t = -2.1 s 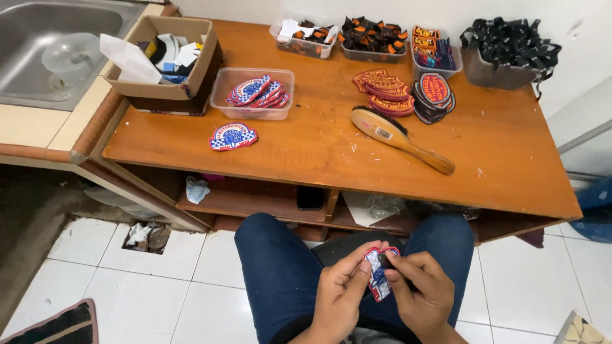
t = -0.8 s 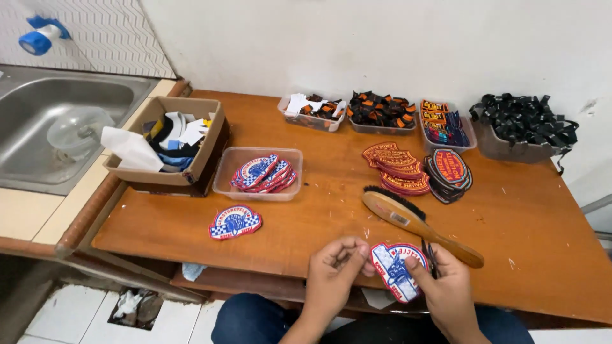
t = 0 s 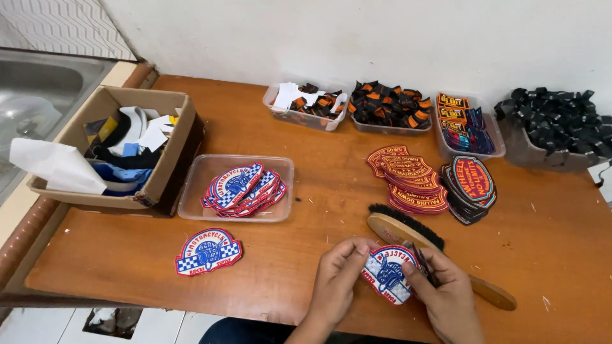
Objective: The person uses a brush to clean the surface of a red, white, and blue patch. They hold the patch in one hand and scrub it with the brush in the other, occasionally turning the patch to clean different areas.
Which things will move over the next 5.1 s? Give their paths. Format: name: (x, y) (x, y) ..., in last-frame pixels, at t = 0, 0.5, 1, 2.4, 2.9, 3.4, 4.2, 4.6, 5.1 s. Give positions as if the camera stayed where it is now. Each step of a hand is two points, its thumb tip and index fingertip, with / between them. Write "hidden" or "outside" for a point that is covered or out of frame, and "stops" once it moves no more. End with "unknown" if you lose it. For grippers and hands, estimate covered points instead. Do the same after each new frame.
red, white and blue patch: (390, 272) (388, 270) (393, 272) (377, 281) stops
small black thread snips: (424, 264) (422, 261) (430, 264) (395, 280) (396, 281) (390, 284) (388, 281) (385, 281) (393, 286)
left hand: (365, 246)/(379, 252) (382, 272)/(376, 239) (388, 279)/(390, 257) (367, 275)/(377, 276) (368, 278)/(378, 280) (370, 280)/(379, 281) (368, 277)/(376, 275) (368, 278)/(374, 274) (370, 279)/(374, 279)
right hand: (404, 266)/(400, 256) (404, 262)/(399, 252) (410, 264)/(403, 253) (387, 283)/(388, 269) (388, 284)/(390, 268) (390, 287)/(401, 275) (389, 290)/(395, 274) stops

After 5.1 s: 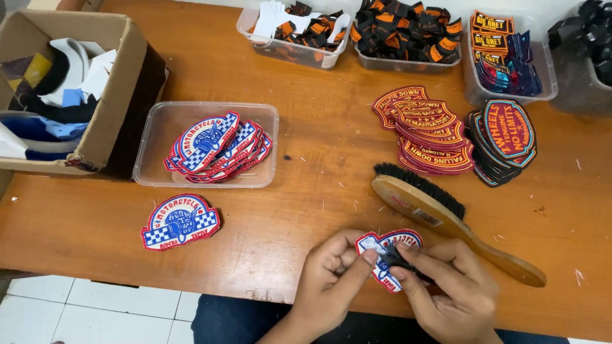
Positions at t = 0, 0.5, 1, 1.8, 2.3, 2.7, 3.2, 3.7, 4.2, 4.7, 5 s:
red, white and blue patch: (386, 257) (393, 267) (398, 266) (396, 259) (400, 264) (394, 267) (379, 268) (374, 274) stops
small black thread snips: (400, 261) (419, 286) (433, 272) (423, 281) (475, 292) (446, 279) (423, 258) (416, 256) (406, 253) (404, 257) (402, 259)
left hand: (372, 252)/(377, 252) (385, 265)/(398, 256) (392, 272)/(400, 252) (393, 270)/(395, 266) (386, 264)/(385, 233) (388, 269)/(389, 231) (371, 250)/(379, 235) (383, 260)/(379, 237) (382, 257)/(379, 235) (381, 262)/(380, 232) (383, 265)/(383, 237)
right hand: (395, 266)/(406, 245) (397, 262)/(399, 251) (412, 254)/(410, 266) (408, 267)/(402, 260) (458, 282)/(432, 294) (401, 257)/(409, 248) (434, 272)/(412, 223) (406, 253)/(406, 233) (398, 250)/(400, 234) (398, 264)/(404, 242) (398, 266)/(407, 246)

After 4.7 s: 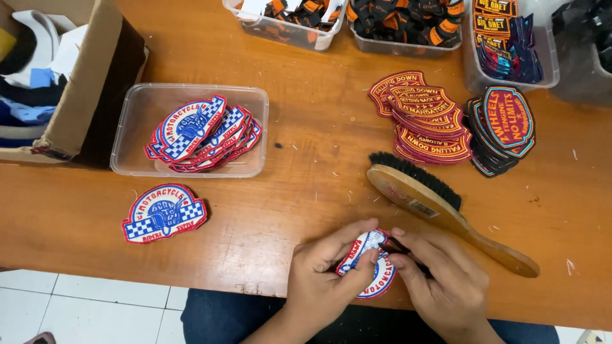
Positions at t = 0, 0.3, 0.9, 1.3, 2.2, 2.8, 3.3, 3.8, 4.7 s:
small black thread snips: (400, 249) (397, 252) (388, 247) (388, 249) (404, 254) (394, 252) (391, 251) (387, 251) (384, 246)
right hand: (393, 256)/(400, 234) (393, 259)/(403, 238) (390, 258)/(398, 242) (391, 261)/(396, 250) (393, 257)/(406, 238) (389, 257)/(401, 243) (387, 259)/(397, 247) (386, 261)/(393, 253) (383, 256)/(391, 242)

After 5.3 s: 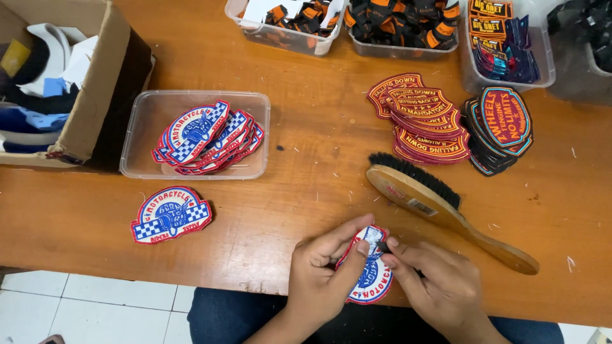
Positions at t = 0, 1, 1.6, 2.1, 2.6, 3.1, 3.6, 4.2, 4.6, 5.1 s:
small black thread snips: (386, 248) (392, 248) (393, 248) (398, 251) (423, 259) (398, 254) (397, 256) (425, 271) (401, 295) (417, 290)
left hand: (367, 247)/(373, 220) (367, 247)/(372, 219) (369, 248)/(373, 220) (370, 250)/(377, 226) (374, 252)/(371, 226) (360, 241)/(370, 221) (356, 238)/(373, 223) (352, 237)/(364, 216) (357, 237)/(362, 212) (362, 239)/(365, 214)
right hand: (387, 259)/(390, 245) (384, 253)/(395, 247) (383, 252)/(396, 245) (383, 259)/(397, 250) (400, 257)/(411, 239) (382, 256)/(400, 250) (380, 258)/(394, 249) (382, 276)/(405, 239) (372, 281)/(382, 282) (382, 278)/(396, 283)

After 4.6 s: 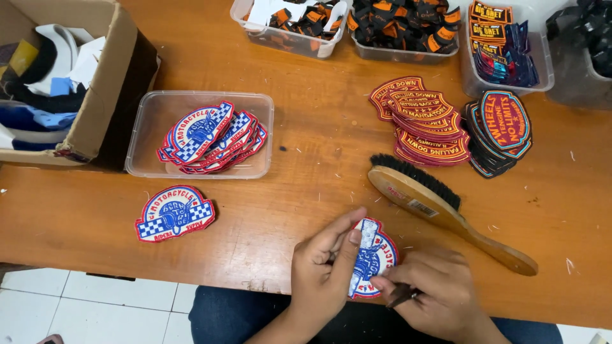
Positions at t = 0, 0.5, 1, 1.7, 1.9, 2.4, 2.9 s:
red, white and blue patch: (371, 259) (377, 259) (397, 262) (378, 241) stops
small black thread snips: (403, 294) (418, 289) (441, 255) (416, 250) (412, 245) stops
left hand: (359, 236)/(364, 211) (364, 238)/(367, 214) (392, 270)/(393, 237) (379, 254)/(374, 215) stops
right hand: (374, 280)/(383, 282) (384, 277)/(398, 282) (409, 245)/(410, 243) (399, 247)/(404, 220) (398, 243)/(405, 216) stops

